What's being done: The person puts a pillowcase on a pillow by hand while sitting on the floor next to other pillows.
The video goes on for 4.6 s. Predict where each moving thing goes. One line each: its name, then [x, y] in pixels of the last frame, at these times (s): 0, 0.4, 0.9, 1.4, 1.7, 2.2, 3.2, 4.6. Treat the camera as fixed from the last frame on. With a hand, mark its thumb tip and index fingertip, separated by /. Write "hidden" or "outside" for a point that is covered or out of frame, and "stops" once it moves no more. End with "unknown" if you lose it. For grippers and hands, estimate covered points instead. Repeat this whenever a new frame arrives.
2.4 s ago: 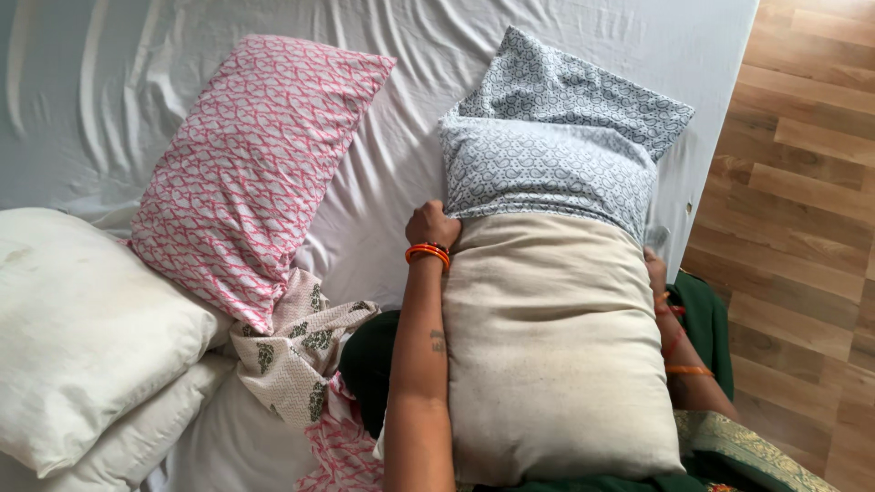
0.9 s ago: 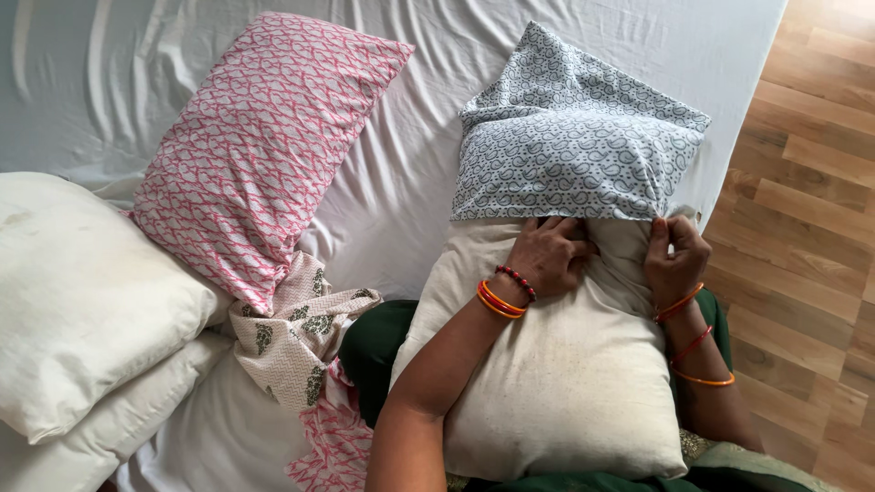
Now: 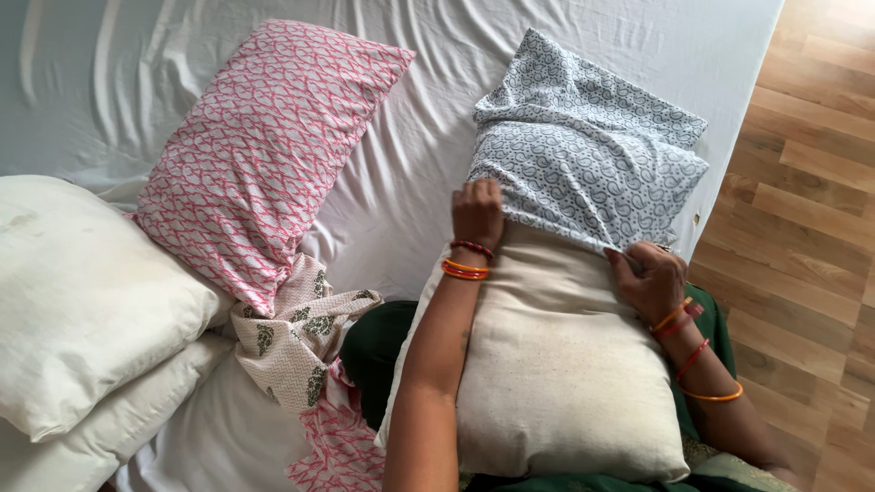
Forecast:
cream pillow: [554, 335] [559, 339] [561, 338] [561, 338] [560, 335] [562, 335] [600, 266] [573, 343]
blue-and-white patterned pillowcase: [585, 150] [575, 149] [588, 155] [578, 156] [584, 158] [584, 154] [568, 89] [586, 167]
left hand: [491, 188]/[491, 183] [510, 241]/[510, 238] [460, 206]/[462, 204] [469, 231]/[472, 231] [462, 220]/[460, 219] [464, 214]/[469, 207] [474, 176]/[473, 175] [488, 220]/[487, 219]
right hand: [609, 253]/[628, 268] [638, 222]/[654, 227] [637, 269]/[644, 268] [663, 245]/[664, 228] [655, 266]/[644, 259] [629, 242]/[636, 243] [693, 143]/[685, 129] [586, 262]/[612, 269]

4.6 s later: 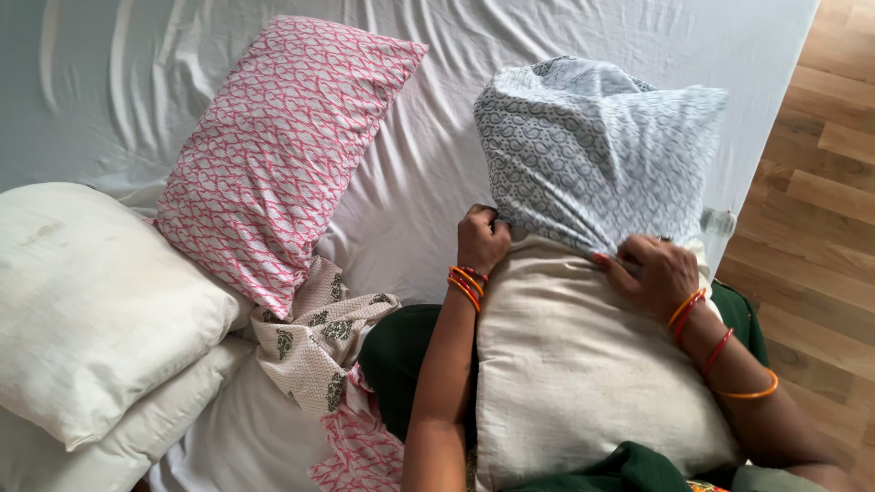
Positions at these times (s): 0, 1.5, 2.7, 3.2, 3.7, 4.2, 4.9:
cream pillow: [588, 342] [610, 382] [589, 338] [597, 351] [595, 340] stops
blue-and-white patterned pillowcase: [599, 161] [580, 214] [580, 173] [594, 183] [589, 171] [586, 166] [575, 166]
left hand: [499, 218]/[498, 217] [501, 345]/[488, 344] [486, 215]/[480, 223] [495, 229]/[490, 227] [492, 221]/[493, 222] [483, 235]/[488, 220] [491, 229]/[490, 216]
right hand: [600, 260]/[627, 265] [693, 297]/[699, 267] [578, 231]/[568, 199] [621, 293]/[618, 280] [581, 255]/[588, 224] [558, 213]/[568, 182] [569, 217]/[568, 185]

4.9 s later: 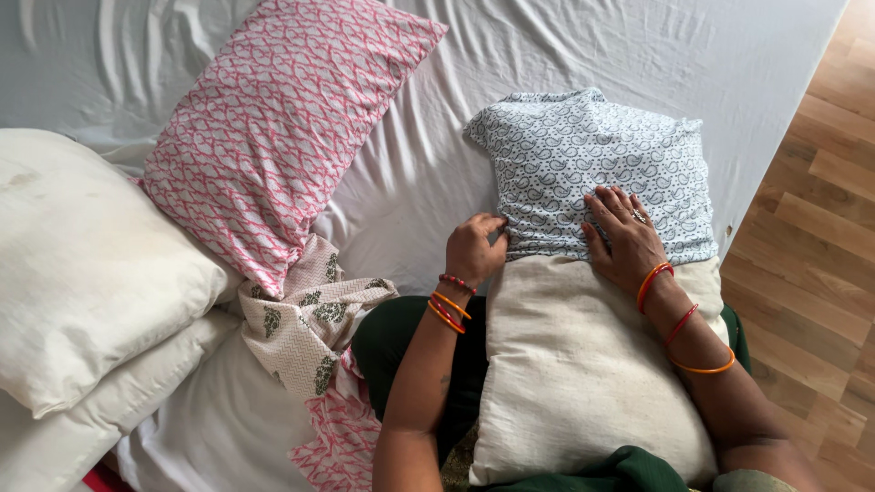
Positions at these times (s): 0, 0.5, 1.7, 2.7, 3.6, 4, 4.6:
cream pillow: [596, 353] [598, 353] [603, 371] [609, 356] [605, 367] [606, 362] [597, 364]
blue-and-white patterned pillowcase: [599, 178] [600, 179] [607, 203] [613, 185] [628, 189] stops
left hand: [504, 233]/[504, 220] [513, 248]/[504, 248] [496, 266]/[493, 263] [540, 242]/[541, 237] [506, 237]/[505, 229] [517, 235]/[523, 232] [527, 245]/[511, 240]
right hand: [587, 230]/[588, 197] [589, 232]/[588, 202] [719, 316]/[707, 318] [651, 247]/[642, 228] [653, 289]/[661, 280] [589, 254]/[591, 244] [551, 268]/[557, 253]

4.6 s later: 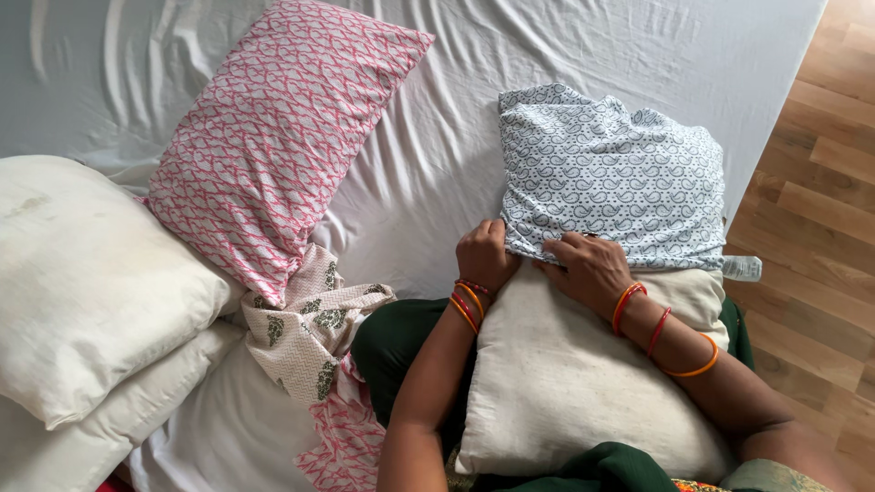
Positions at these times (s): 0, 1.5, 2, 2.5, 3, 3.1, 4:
cream pillow: [591, 355] [594, 301] [523, 267] [499, 250] [467, 241] [471, 243] [463, 229]
blue-and-white patterned pillowcase: [612, 180] [645, 130] [620, 129] [622, 123] [617, 125] [620, 129] [624, 142]
left hand: [519, 242]/[503, 238] [472, 239]/[497, 208] [377, 220]/[355, 204] [594, 317]/[604, 269] [552, 279]/[562, 245] [553, 266]/[568, 233] [596, 262]/[597, 241]
right hand: [541, 262]/[546, 249] [715, 233]/[698, 226] [659, 250]/[660, 254] [642, 215]/[650, 209] [633, 220]/[626, 222] [635, 223]/[627, 226] [607, 258]/[609, 273]

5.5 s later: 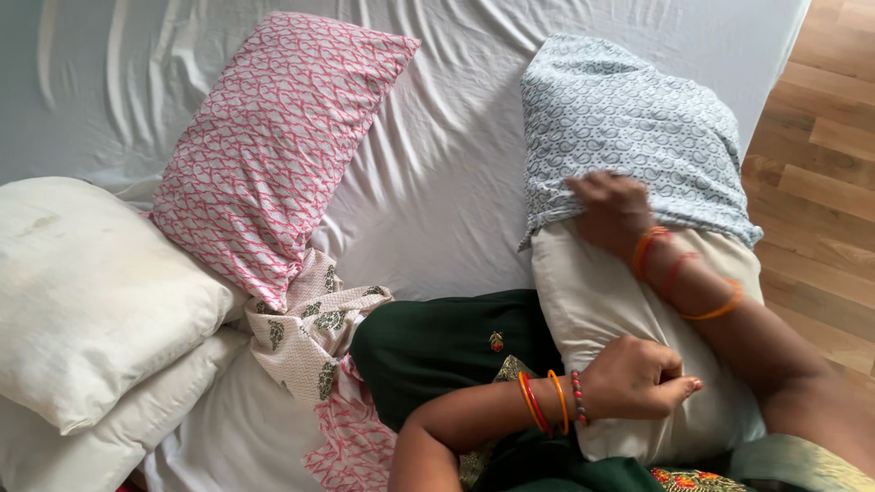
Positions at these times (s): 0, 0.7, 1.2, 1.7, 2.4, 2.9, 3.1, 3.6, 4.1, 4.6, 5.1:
cream pillow: [645, 321] [640, 339] [648, 344] [654, 354] [634, 336] [639, 354] [648, 352] [535, 266] [521, 262] [499, 251] [473, 242]
blue-and-white patterned pillowcase: [632, 144] [611, 158] [614, 162] [636, 150] [600, 154] [564, 218] [569, 209] [582, 118] [588, 123] [588, 119] [587, 115]
left hand: [698, 389]/[668, 393] [561, 233]/[519, 198] [570, 274]/[572, 265] [583, 273]/[574, 251] [514, 263]/[521, 252] [546, 388]/[529, 361] [556, 356]/[536, 329] [422, 240]/[399, 216] [599, 312]/[602, 264] [549, 292]/[540, 237] [568, 265]/[569, 230]
right hand: [577, 208]/[570, 184] [578, 264]/[565, 242] [590, 244]/[574, 210] [556, 286]/[541, 264] [633, 227]/[624, 199] [707, 240]/[706, 241] [735, 229]/[721, 242] [649, 226]/[651, 230] [647, 218]/[646, 207] [623, 230]/[631, 243] [601, 233]/[594, 241]

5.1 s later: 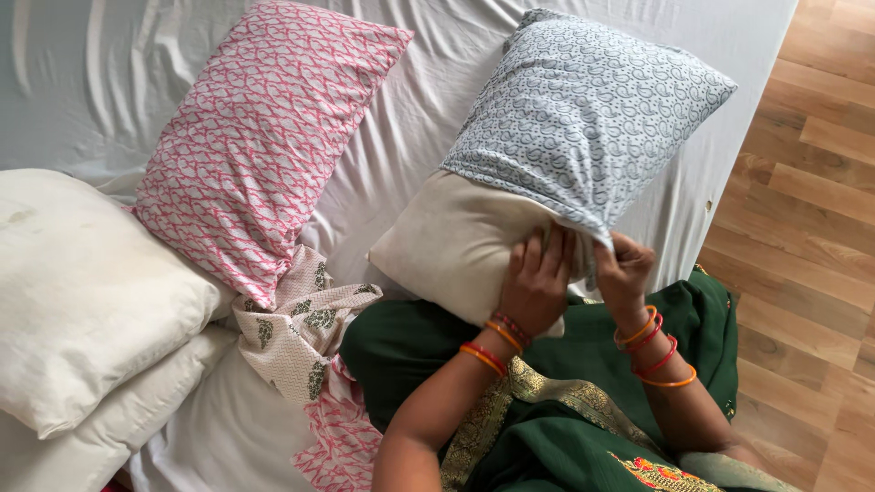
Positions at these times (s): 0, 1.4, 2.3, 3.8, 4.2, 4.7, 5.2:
cream pillow: [468, 243] [621, 300] [617, 322] [607, 290] [620, 284] [595, 278] [573, 295]
blue-and-white patterned pillowcase: [588, 116] [619, 132] [630, 152] [616, 148] [624, 140] [620, 133] [601, 143]
left hand: [564, 269]/[566, 235] [549, 254]/[541, 281] [530, 230]/[512, 213] [507, 254]/[507, 254] [520, 258]/[520, 251] [478, 236]/[477, 227] [545, 305]/[535, 281]
right hand: [598, 238]/[591, 245] [717, 225]/[715, 211] [576, 254]/[583, 253] [543, 332]/[544, 275] [551, 320]/[572, 270] [539, 311]/[543, 264] [660, 250]/[685, 234]

